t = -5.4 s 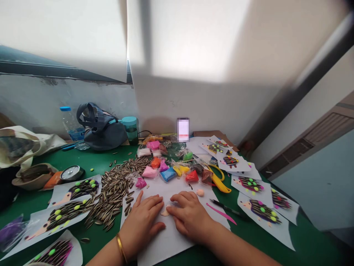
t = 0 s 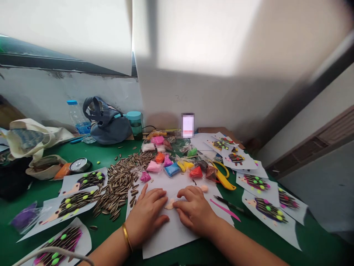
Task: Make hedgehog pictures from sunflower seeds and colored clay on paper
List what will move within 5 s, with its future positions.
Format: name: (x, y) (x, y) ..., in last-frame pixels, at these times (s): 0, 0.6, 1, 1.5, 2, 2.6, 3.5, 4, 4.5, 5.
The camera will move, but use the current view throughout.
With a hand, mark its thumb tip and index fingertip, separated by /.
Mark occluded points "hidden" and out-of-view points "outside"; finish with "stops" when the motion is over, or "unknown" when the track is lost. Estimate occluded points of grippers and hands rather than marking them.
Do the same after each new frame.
pink plastic clay knife: (226, 210) (226, 210) (226, 210) (226, 210) (226, 210) (218, 206) (206, 200) (191, 196) (190, 199) (190, 201)
small paper with hedgehog outline: (174, 213) (174, 213) (174, 213) (174, 213) (179, 210) (182, 211) (176, 208) (175, 206) (178, 207) (175, 201)
flattened peach clay piece: (170, 205) (170, 205) (170, 205) (170, 205) (170, 204) (171, 206) (167, 209) (170, 207) (172, 212) (176, 207)
left hand: (164, 217)/(170, 201) (168, 220)/(169, 201) (167, 219)/(169, 201) (164, 214)/(169, 201) (164, 205)/(165, 205) (169, 213)/(175, 198) (164, 226)/(171, 197) (169, 221)/(171, 192) (170, 222)/(176, 194) (169, 219)/(173, 193)
right hand: (179, 209)/(173, 207) (177, 217)/(170, 213) (174, 221)/(167, 209) (179, 212)/(169, 199) (191, 202)/(178, 184) (199, 189)/(189, 179) (207, 197)/(201, 199) (187, 201)/(182, 201) stops

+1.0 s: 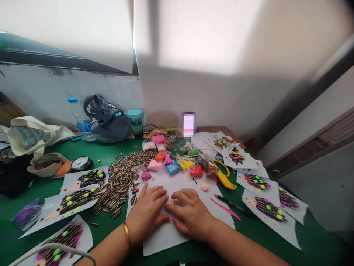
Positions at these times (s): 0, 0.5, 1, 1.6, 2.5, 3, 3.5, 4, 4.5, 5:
pink plastic clay knife: (226, 208) (226, 208) (226, 208) (219, 205) (207, 198) (191, 194) (190, 198) (190, 199) (192, 199) (191, 207)
small paper with hedgehog outline: (172, 215) (172, 215) (180, 208) (182, 210) (177, 206) (176, 205) (178, 205) (176, 200) stops
flattened peach clay piece: (170, 202) (170, 202) (171, 202) (171, 205) (168, 207) (170, 205) (173, 210) (176, 206) stops
left hand: (167, 217)/(169, 199) (165, 212)/(170, 199) (165, 204)/(166, 203) (169, 211)/(175, 197) (165, 223)/(171, 196) (169, 219)/(171, 191) (170, 220)/(176, 193) (169, 217)/(174, 191) (169, 216)/(172, 191) (169, 216)/(173, 196)
right hand: (174, 219)/(168, 208) (180, 210)/(170, 198) (191, 201)/(178, 183) (200, 188)/(190, 178) (207, 196)/(202, 197) (188, 199)/(183, 199) (186, 199)/(181, 198) (186, 200)/(181, 198) (190, 199)/(184, 198) (190, 206)/(186, 209)

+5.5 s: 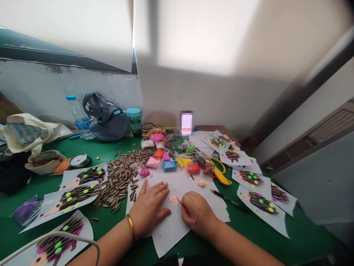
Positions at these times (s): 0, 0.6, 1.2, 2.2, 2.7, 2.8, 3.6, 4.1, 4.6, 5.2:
pink plastic clay knife: (186, 209) (187, 206) (188, 208) (188, 209) (187, 209) (187, 209) (192, 200) (191, 197) (186, 200) (180, 199)
right hand: (188, 206)/(183, 210) (187, 204)/(184, 207) (189, 208)/(184, 209) (189, 208)/(185, 210) (187, 206)/(183, 209) (188, 207)/(184, 209) (190, 198)/(184, 196) (187, 204)/(182, 190) (187, 201)/(177, 193) (185, 203)/(176, 196)

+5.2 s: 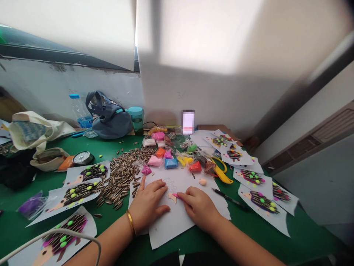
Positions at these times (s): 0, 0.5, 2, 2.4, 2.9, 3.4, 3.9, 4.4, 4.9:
pink plastic clay knife: (181, 197) (195, 192) (214, 199) (214, 199) (214, 199) (214, 199) (214, 199) (198, 205) (206, 196)
small paper with hedgehog outline: (176, 191) (176, 191) (177, 195) (177, 196) (176, 198) (176, 198) (178, 198) (180, 197) (179, 195)
left hand: (168, 207)/(169, 190) (167, 207)/(170, 190) (165, 205)/(172, 192) (170, 210)/(175, 197) (166, 205)/(173, 186) (162, 197)/(167, 195) (160, 208)/(170, 201) (163, 212)/(168, 200) (160, 217)/(168, 210)
right hand: (186, 201)/(177, 194) (200, 194)/(192, 190) (185, 198)/(175, 191) (188, 196)/(179, 192) (189, 199)/(180, 194) (186, 202)/(179, 201) (186, 202)/(179, 201) (199, 191)/(193, 191) (212, 196)/(209, 197)

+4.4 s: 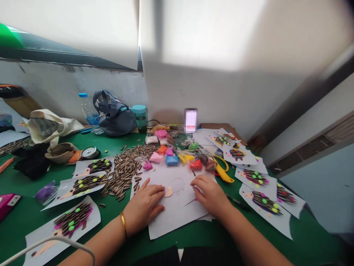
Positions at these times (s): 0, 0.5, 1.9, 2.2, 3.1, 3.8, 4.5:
pink plastic clay knife: (195, 199) (204, 192) (175, 195) (171, 199) (187, 186) (185, 182) (183, 184)
small paper with hedgehog outline: (179, 192) (179, 191) (176, 186) (176, 185) (180, 194) (179, 192) (179, 196)
left hand: (162, 206)/(167, 194) (159, 210)/(166, 204) (162, 209)/(169, 207) (163, 208)/(168, 208) (165, 209)/(171, 195) (171, 203)/(174, 187) (170, 202)/(175, 186)
right hand: (197, 188)/(191, 187) (211, 193)/(208, 194) (182, 196)/(180, 199) (177, 202)/(174, 201) (192, 188)/(189, 189) (189, 182)/(186, 184) (188, 186)/(185, 188)

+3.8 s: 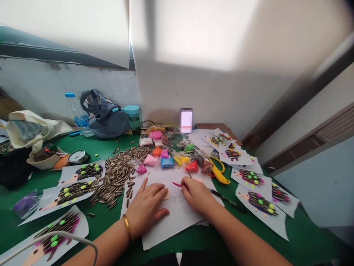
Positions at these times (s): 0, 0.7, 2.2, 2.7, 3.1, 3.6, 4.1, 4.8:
pink plastic clay knife: (180, 186) (178, 189) hidden (185, 195) stops
peach clay ball: (200, 181) (200, 181) (179, 193) (185, 183) (199, 177) hidden hidden hidden
left hand: (166, 209)/(170, 192) (165, 208)/(171, 190) (179, 194)/(178, 197) (154, 175)/(148, 182) (164, 197)/(165, 188) (166, 207)/(169, 186) (167, 208)/(168, 185) (164, 209)/(169, 195)
right hand: (185, 186)/(182, 188) (184, 190)/(181, 192) (182, 201)/(182, 202) (186, 185)/(185, 184) (200, 176)/(198, 175) (186, 190)/(178, 177) (190, 188)/(184, 181) (188, 187)/(189, 189)

